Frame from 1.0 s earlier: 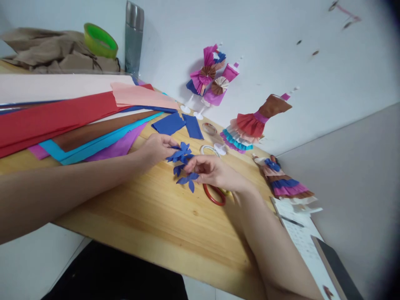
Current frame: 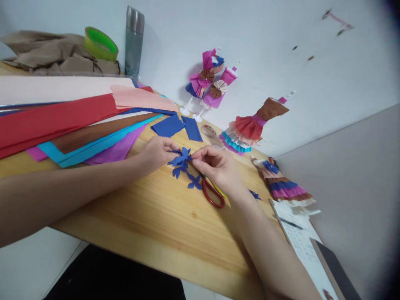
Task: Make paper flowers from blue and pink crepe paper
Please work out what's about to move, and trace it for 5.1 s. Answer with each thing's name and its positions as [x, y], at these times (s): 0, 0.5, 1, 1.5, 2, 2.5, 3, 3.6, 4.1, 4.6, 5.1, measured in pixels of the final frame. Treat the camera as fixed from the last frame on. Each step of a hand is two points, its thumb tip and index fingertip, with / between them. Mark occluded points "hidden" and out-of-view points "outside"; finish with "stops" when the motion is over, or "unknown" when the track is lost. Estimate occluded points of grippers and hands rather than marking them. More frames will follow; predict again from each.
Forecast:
right hand: [190, 161]/[195, 162] [187, 161]/[193, 166] [185, 160]/[193, 166] [184, 160]/[193, 166] [184, 161]/[192, 166] [184, 161]/[192, 164] [190, 161]/[194, 159] [191, 166]/[181, 163] [194, 166]/[186, 161] [197, 165]/[191, 167] [185, 166]/[190, 164]

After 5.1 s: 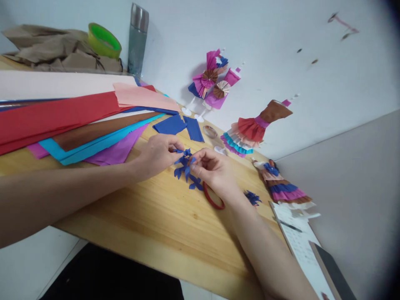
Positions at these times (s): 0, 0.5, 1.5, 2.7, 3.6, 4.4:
stack of blue paper flower cutouts: [186, 159] [187, 161] [185, 163] [185, 163] [184, 158] [183, 151]
blue four-petal paper flower cutout: hidden hidden hidden hidden [191, 183] [189, 199]
left hand: [182, 153]/[183, 152] [185, 158]/[184, 158] [183, 160]/[183, 158] [187, 161]/[184, 159] [185, 155]/[183, 154] [186, 149]/[177, 146]
right hand: [187, 166]/[192, 164] [190, 163]/[199, 168] [186, 164]/[196, 169] [188, 161]/[192, 164] [191, 182]/[190, 186] [184, 201]/[182, 208]

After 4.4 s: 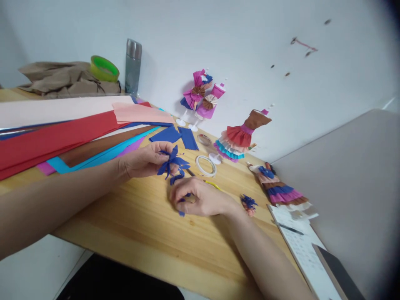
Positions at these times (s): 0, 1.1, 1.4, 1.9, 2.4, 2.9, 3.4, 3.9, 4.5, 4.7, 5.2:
stack of blue paper flower cutouts: [173, 161] [178, 164] [179, 163] [179, 164] [177, 175] [174, 178] [172, 181] [168, 199] [173, 197] stops
left hand: [173, 160]/[169, 157] [178, 163]/[177, 160] [178, 162]/[177, 159] [180, 164]/[176, 158] [178, 174]/[183, 168] [174, 175]/[183, 171] [173, 174]/[173, 177] [172, 173]/[167, 176] [165, 190]/[168, 189] [165, 187]/[164, 191] [165, 188]/[168, 188]
right hand: [179, 207]/[177, 214] [179, 171]/[180, 167] [179, 173]/[182, 170] [191, 163]/[192, 160] [179, 168]/[181, 173] [175, 177]/[181, 180] [174, 183]/[181, 184] [170, 193]/[174, 199] [175, 182]/[179, 193] [176, 179]/[182, 191] [191, 190]/[189, 192]

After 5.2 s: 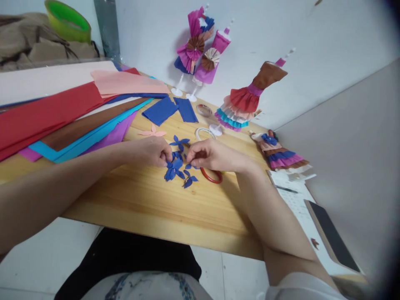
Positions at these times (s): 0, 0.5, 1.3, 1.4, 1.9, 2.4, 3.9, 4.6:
blue four-petal paper flower cutout: [189, 179] [190, 180] [188, 166] [188, 165] [190, 161] [183, 165] [169, 166] [171, 168]
left hand: [164, 164]/[167, 164] [163, 153]/[170, 150] [196, 161]/[183, 169] [195, 161]/[182, 168] [186, 162]/[183, 161] [189, 161]/[177, 166] [165, 160]/[171, 157] [172, 167]/[172, 162]
right hand: [191, 164]/[189, 165] [196, 180]/[190, 182] [185, 173]/[193, 163] [185, 169]/[192, 164] [189, 170]/[187, 153] [187, 165]/[194, 168] [174, 168]/[175, 171] [171, 168]/[181, 173]

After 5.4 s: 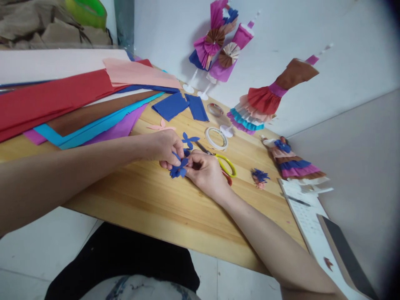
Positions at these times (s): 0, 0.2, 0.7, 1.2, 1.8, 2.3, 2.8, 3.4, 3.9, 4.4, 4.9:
left hand: [180, 164]/[181, 159] [179, 164]/[181, 160] [181, 161]/[182, 162] [176, 166]/[177, 164] [173, 159]/[171, 166] stops
right hand: [181, 167]/[188, 173] [180, 168]/[190, 173] [181, 166]/[190, 173] [178, 165]/[189, 172] [177, 166]/[186, 172] [175, 166]/[186, 173] [179, 169]/[179, 168] [183, 165]/[188, 170] [187, 167]/[188, 171] [190, 166]/[186, 162] [184, 167]/[188, 171]

